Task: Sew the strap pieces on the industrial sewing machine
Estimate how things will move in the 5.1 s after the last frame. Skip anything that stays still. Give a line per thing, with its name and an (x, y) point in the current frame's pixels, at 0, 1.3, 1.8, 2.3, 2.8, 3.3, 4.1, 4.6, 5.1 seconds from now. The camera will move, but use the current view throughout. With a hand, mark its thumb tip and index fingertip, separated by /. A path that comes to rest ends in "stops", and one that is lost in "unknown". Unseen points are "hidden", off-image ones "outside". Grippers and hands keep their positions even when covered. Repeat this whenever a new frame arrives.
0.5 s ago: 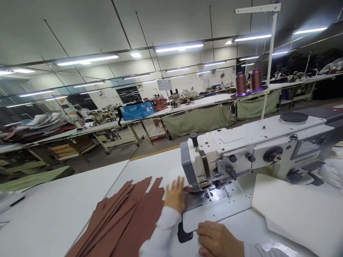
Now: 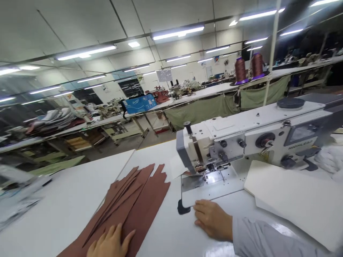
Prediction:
grey-backed strap piece: hidden (189, 228) outside (214, 237) (217, 244) (215, 243) (213, 243) (210, 219) (207, 199)
left hand: (130, 230)/(123, 225) outside/(195, 252) outside unknown
right hand: (196, 223)/(196, 218) (200, 236)/(189, 237) outside (216, 224)/(210, 234) (214, 222)/(202, 219) (211, 219)/(200, 214) (212, 229)/(201, 220) (208, 247)/(199, 235) outside

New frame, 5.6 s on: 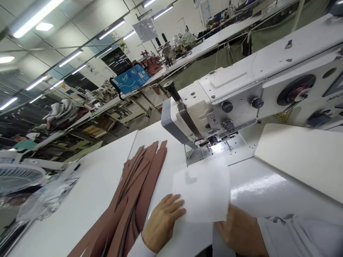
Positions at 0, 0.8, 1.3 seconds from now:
white backing sheet: (203, 191) (190, 205) (190, 205)
left hand: (173, 215)/(186, 215) (212, 185)/(212, 169) (212, 183)/(211, 168)

